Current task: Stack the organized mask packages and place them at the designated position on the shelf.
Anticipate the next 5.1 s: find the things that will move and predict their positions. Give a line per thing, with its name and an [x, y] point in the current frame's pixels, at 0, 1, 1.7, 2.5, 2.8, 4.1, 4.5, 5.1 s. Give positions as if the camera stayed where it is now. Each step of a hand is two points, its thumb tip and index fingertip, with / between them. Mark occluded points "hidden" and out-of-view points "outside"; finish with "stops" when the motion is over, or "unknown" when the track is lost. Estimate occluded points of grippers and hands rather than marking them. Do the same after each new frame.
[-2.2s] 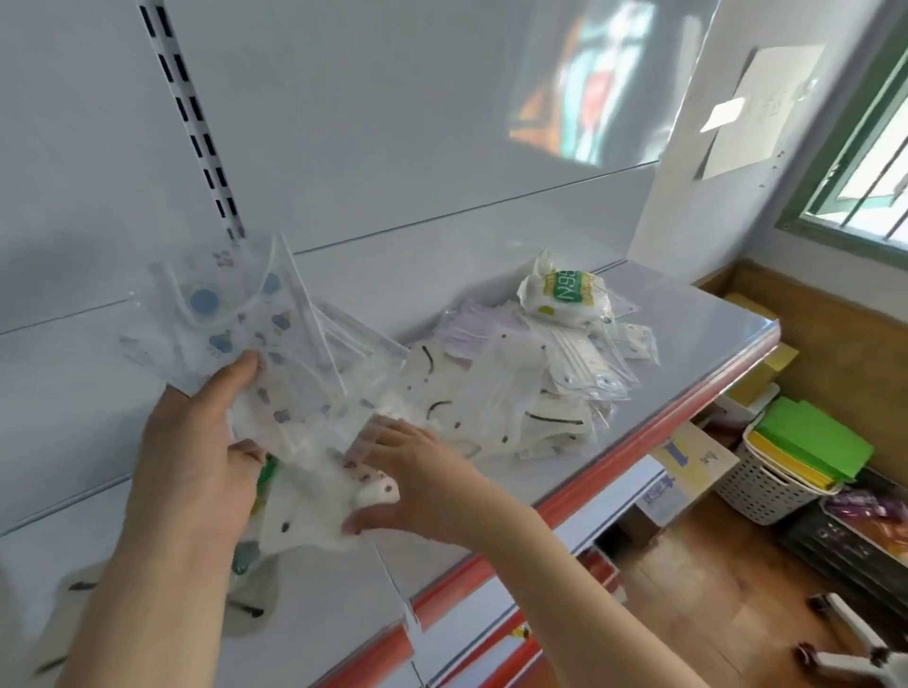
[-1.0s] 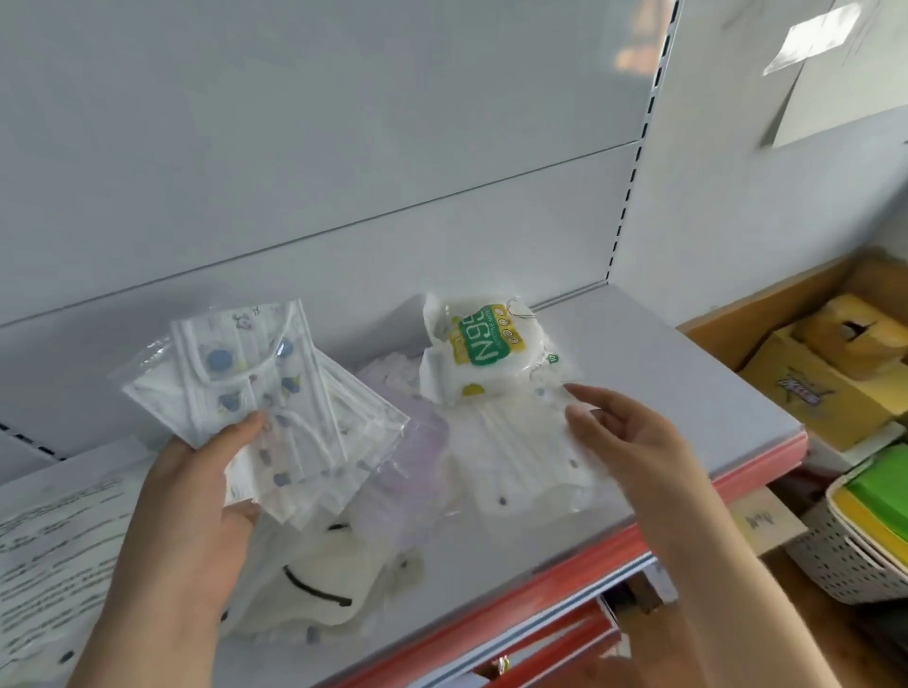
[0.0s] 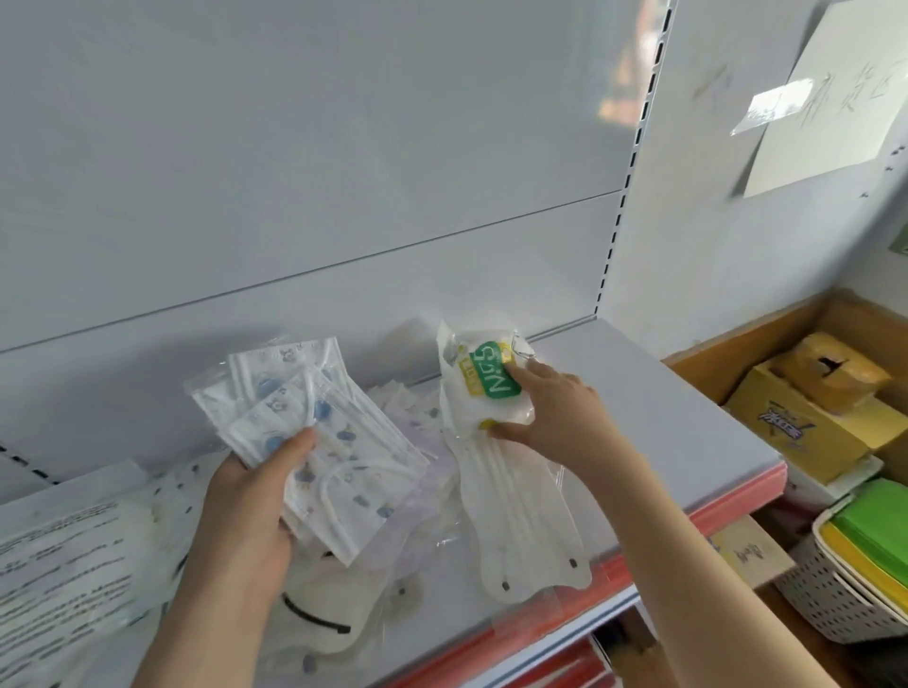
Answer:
stack of blue-patterned mask packets: [315, 440] [244, 465] [144, 500] [194, 428] [263, 419] [101, 486] [202, 487] [57, 523]
blue-patterned mask packet: hidden [394, 404] [353, 397] [400, 257] [307, 301] hidden hidden hidden
blue-patterned mask packet: hidden hidden hidden [365, 418] hidden [389, 328] [139, 428] hidden
N95 mask pack with green label: [487, 376] [548, 343] stops
left hand: [318, 429]/[308, 401] [245, 454]/[234, 423] [148, 485]/[132, 459] [185, 405]/[192, 391] [225, 375]/[259, 367] [101, 486]/[81, 453] [161, 452]/[201, 428] [49, 514]/[25, 481]
right hand: [482, 425]/[508, 357] [376, 413]/[421, 408] [348, 371]/[365, 369] [432, 197]/[442, 232] [338, 215]/[332, 242] [396, 343]/[421, 334] [186, 419]/[209, 417] [256, 476]/[244, 459]

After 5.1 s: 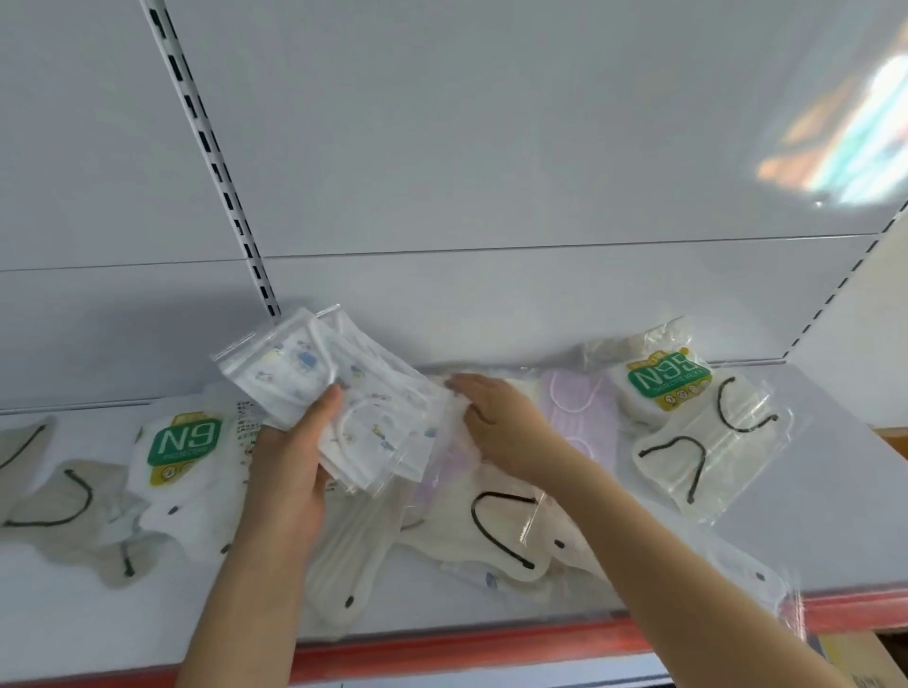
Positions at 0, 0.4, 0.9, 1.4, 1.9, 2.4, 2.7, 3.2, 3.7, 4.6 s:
stack of blue-patterned mask packets: [340, 394] [327, 394] [369, 393] [360, 397] [406, 391] [349, 377] [337, 350] [413, 317] [334, 388] [305, 398]
blue-patterned mask packet: hidden hidden hidden hidden hidden [567, 393] [570, 393] [483, 366] hidden hidden
purple mask packet: [579, 414] [705, 410] [738, 410] stops
purple mask packet: hidden [522, 421] [529, 425] [539, 392] [504, 395] hidden hidden hidden hidden hidden
left hand: [343, 385]/[324, 356] [334, 384]/[320, 360] [373, 388]/[369, 367] [367, 388]/[355, 360] [407, 385]/[401, 363] [364, 371]/[345, 347] [355, 348]/[338, 319] [445, 327]/[457, 340] [333, 371]/[317, 354] [309, 377]/[282, 357]
right hand: [462, 410]/[446, 394] [590, 424]/[602, 400] [511, 379]/[554, 370] [527, 359]/[539, 351] [566, 360]/[594, 334] [589, 420]/[611, 436] [601, 397]/[610, 428] [486, 295]/[500, 302] [551, 386]/[578, 414] [510, 389]/[523, 416]

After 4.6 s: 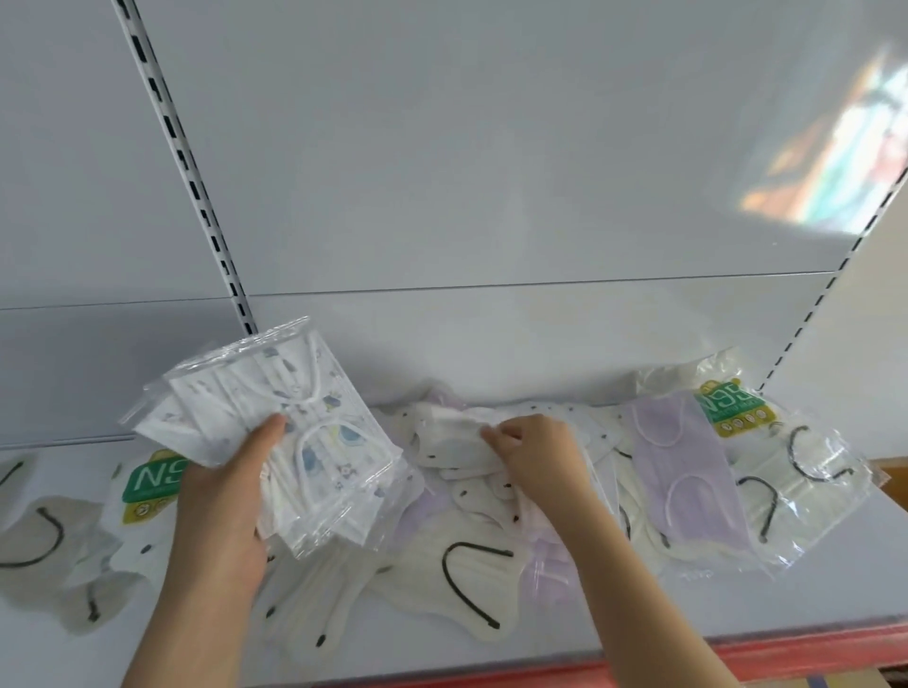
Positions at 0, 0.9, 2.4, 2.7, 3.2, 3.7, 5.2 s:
stack of blue-patterned mask packets: [281, 433] [317, 430] [460, 443] [315, 428] outside outside outside
left hand: [285, 412]/[260, 392] [324, 409]/[304, 390] [468, 497]/[464, 446] [271, 531]/[262, 490] outside outside outside
right hand: [488, 422]/[502, 450] [583, 466]/[592, 490] [453, 438]/[463, 398] [324, 399]/[321, 371] outside outside outside

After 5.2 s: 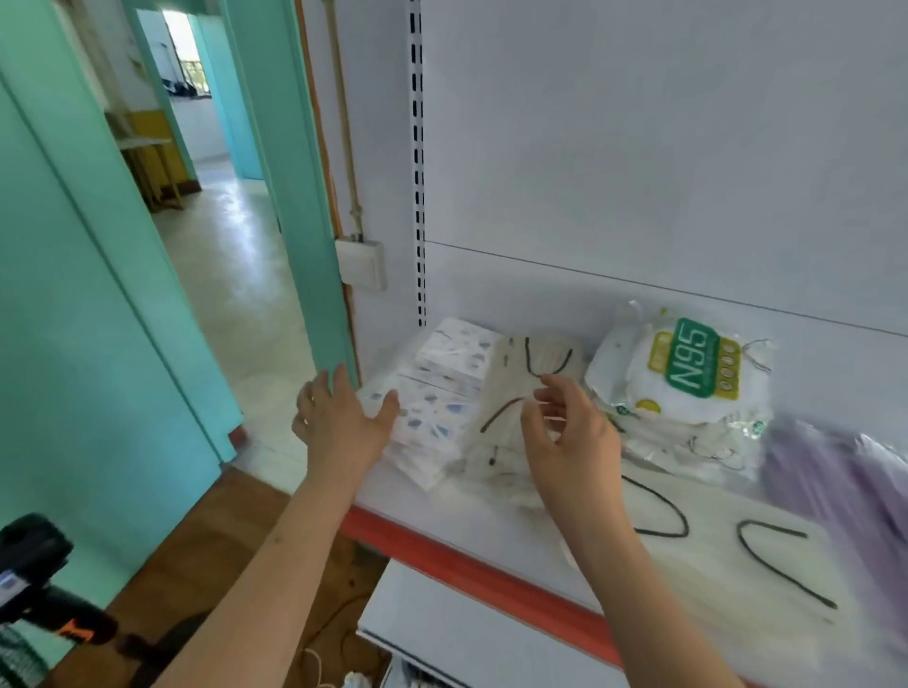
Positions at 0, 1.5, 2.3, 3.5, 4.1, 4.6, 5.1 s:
left hand: [392, 392]/[342, 366] outside outside outside outside outside outside
right hand: [530, 399]/[537, 372] outside outside outside outside outside outside

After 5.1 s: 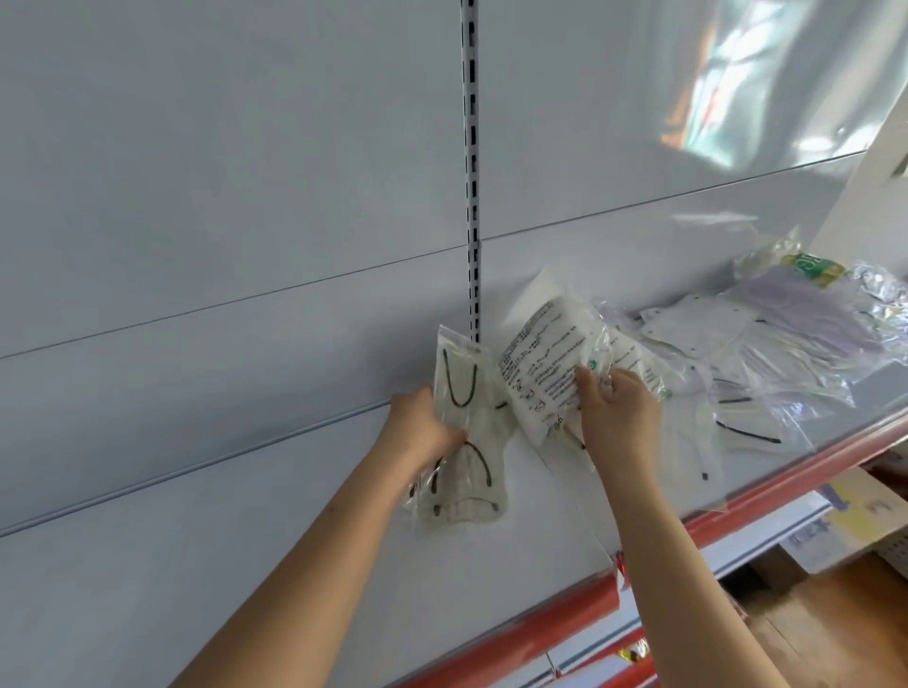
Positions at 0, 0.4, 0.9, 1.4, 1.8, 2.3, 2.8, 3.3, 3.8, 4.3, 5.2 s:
purple mask packet: hidden hidden hidden hidden hidden hidden [802, 312] [802, 312] [692, 320] hidden hidden
beige black-loop mask packets: [465, 428] [407, 463] [309, 435] [430, 390] [408, 442] [395, 423] [456, 393] [461, 386] [452, 397] [412, 383] [438, 352]
beige mask packet with black loops: [450, 429] [450, 429] [397, 358] hidden hidden hidden hidden hidden hidden hidden hidden
N95 mask pack with green label: [550, 355] [533, 376] [530, 384] [549, 376] [354, 492] stops
white contoured mask packet: hidden hidden hidden hidden [639, 395] [730, 469] [730, 469] [730, 469] [730, 469] [730, 469] hidden
white contoured mask packet: [688, 447] [688, 447] [688, 447] [688, 447] [688, 447] [688, 447] [688, 447] [572, 506] stops
left hand: [465, 435]/[452, 412] [417, 465]/[408, 456] [311, 447]/[343, 409] [446, 364]/[429, 362] [403, 419]/[388, 399] [390, 402]/[370, 379] [455, 368]/[432, 346] [459, 367]/[443, 345] [450, 376]/[430, 361] [411, 363]/[372, 353] [459, 342]/[412, 328]
right hand: [584, 365]/[592, 409] [589, 372]/[603, 373] [474, 329]/[411, 361] [552, 355]/[572, 338] [540, 447]/[537, 385] [527, 421]/[504, 390] [550, 423]/[537, 360] [543, 475]/[513, 442] [686, 355]/[692, 369] [570, 427]/[541, 390] [705, 364]/[717, 381]

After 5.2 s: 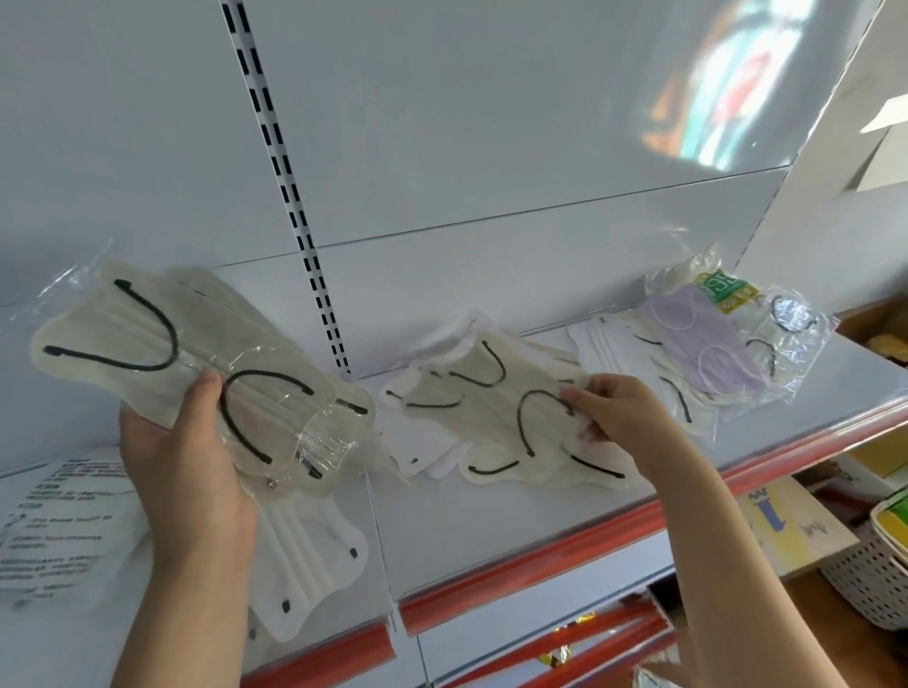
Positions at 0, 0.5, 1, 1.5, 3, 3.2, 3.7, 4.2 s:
purple mask packet: hidden hidden hidden hidden [463, 401] [450, 398] [436, 371] [367, 432]
beige black-loop mask packets: [199, 376] [341, 393] [349, 412] [196, 449] [128, 463] [122, 465] [137, 454] [143, 434]
beige mask packet with black loops: [514, 397] [591, 394] [407, 418] hidden hidden hidden hidden hidden
left hand: [213, 368]/[179, 347] [331, 379]/[297, 324] [336, 380]/[364, 365] [173, 407]/[197, 389] [101, 434]/[118, 410] [97, 438]/[117, 413] [111, 421]/[132, 396] [120, 400]/[125, 385]
right hand: [560, 392]/[572, 412] [638, 405]/[641, 379] [449, 408]/[434, 419] [522, 371]/[545, 372] [435, 460]/[469, 398] [476, 430]/[487, 421] [486, 347]/[462, 373] [455, 373]/[455, 358]

